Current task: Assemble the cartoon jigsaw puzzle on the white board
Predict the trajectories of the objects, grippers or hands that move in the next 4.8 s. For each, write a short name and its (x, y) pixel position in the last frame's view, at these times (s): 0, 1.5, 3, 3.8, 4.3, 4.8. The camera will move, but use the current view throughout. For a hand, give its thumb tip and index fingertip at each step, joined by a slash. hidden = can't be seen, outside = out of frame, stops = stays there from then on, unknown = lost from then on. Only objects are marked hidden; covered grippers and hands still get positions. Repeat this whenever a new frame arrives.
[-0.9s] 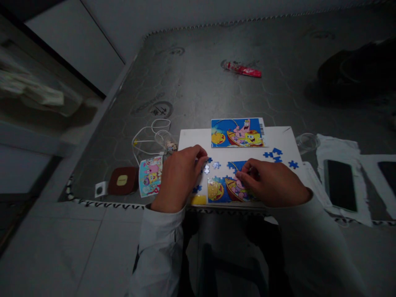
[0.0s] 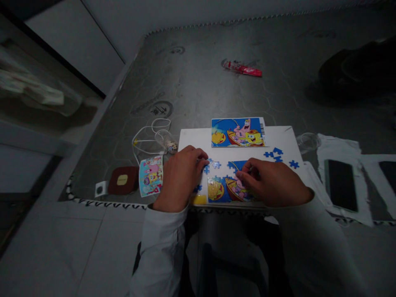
blue jigsaw piece: (269, 154) (269, 154) (263, 157) stops
left hand: (205, 161)/(205, 160) (204, 161)/(208, 158) (203, 161)/(202, 158) (215, 167)/(214, 164) (214, 166)/(212, 161) (215, 163)/(213, 162)
right hand: (241, 174)/(245, 176) (241, 171)/(245, 175) (269, 158)/(270, 157) (267, 160)/(267, 159) stops

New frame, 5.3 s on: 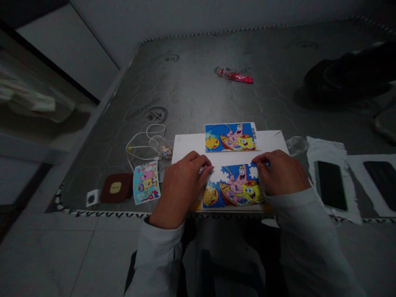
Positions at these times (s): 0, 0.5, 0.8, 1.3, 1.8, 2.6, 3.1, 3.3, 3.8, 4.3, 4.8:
blue jigsaw piece: (254, 163) (256, 161) (254, 163) (226, 166) (224, 165) (222, 170) (221, 170) (222, 170) (223, 167) stops
left hand: (209, 168)/(207, 168) (210, 168)/(208, 167) (210, 169)/(209, 169) (220, 171)/(217, 166) (225, 173)/(222, 161) (220, 176)/(219, 167) (220, 175)/(217, 166) (221, 175)/(218, 165) (226, 173)/(220, 164) (228, 174)/(220, 169) (224, 172)/(216, 170)
right hand: (260, 162)/(255, 162) (255, 163)/(258, 160) (255, 165)/(256, 161) (235, 163)/(232, 162) (230, 168)/(229, 163) (235, 170)/(232, 171) (233, 170)/(232, 172) (233, 171)/(231, 171) (230, 168)/(228, 175) (234, 164)/(232, 167) (232, 168)/(227, 161)

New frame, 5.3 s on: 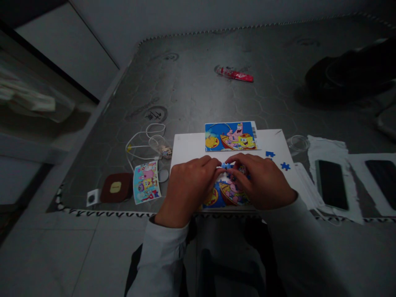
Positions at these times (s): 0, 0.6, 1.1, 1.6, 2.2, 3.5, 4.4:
left hand: (222, 170)/(216, 167) (218, 169)/(220, 163) (220, 170)/(221, 164) (221, 170)/(220, 164) (224, 172)/(221, 164) (218, 169)/(223, 158) (219, 174)/(212, 168)
right hand: (229, 169)/(226, 164) (223, 175)/(229, 169) (225, 173)/(229, 169) (226, 172)/(229, 168) (230, 165)/(232, 170) (232, 167)/(230, 169) (233, 168)/(231, 169)

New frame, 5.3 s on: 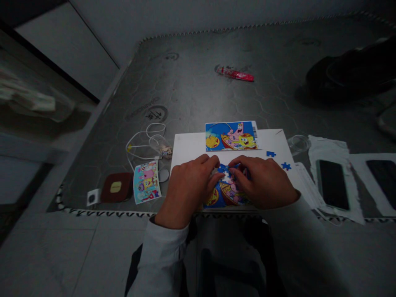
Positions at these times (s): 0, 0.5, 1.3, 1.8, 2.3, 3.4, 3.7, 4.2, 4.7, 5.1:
left hand: (221, 175)/(214, 168) (224, 175)/(218, 168) (221, 174)/(212, 170) (223, 176)/(214, 171) (223, 175)/(213, 171) (221, 172)/(217, 168) (222, 172)/(218, 168) (206, 173)/(201, 165) stops

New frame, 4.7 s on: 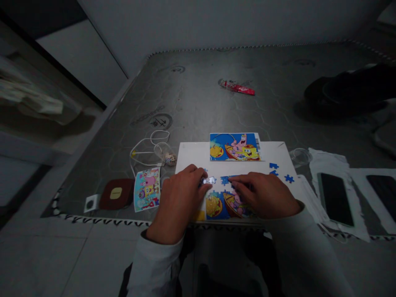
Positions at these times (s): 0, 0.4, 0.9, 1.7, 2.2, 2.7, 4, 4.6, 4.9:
left hand: (208, 184)/(205, 178) (210, 184)/(207, 177) (211, 183)/(208, 179) (212, 184)/(209, 179) (203, 183)/(203, 177) (213, 183)/(211, 178) (213, 181)/(213, 175) (191, 183)/(194, 181) (196, 187)/(198, 181)

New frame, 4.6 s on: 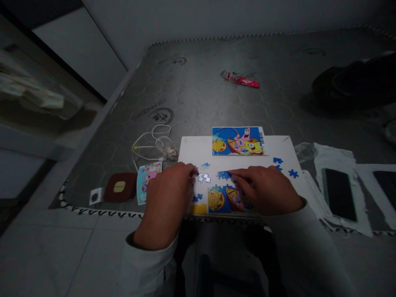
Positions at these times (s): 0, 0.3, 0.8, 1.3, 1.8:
glossy blue jigsaw piece: (206, 178) (206, 178) (209, 176) (217, 178) (217, 179)
left hand: (193, 177)/(195, 175) (198, 181)/(200, 175) (205, 175)/(208, 172) (211, 174)/(214, 174) (214, 172)/(216, 172)
right hand: (236, 176)/(229, 173) (234, 176)/(228, 173) (227, 181)/(221, 179) stops

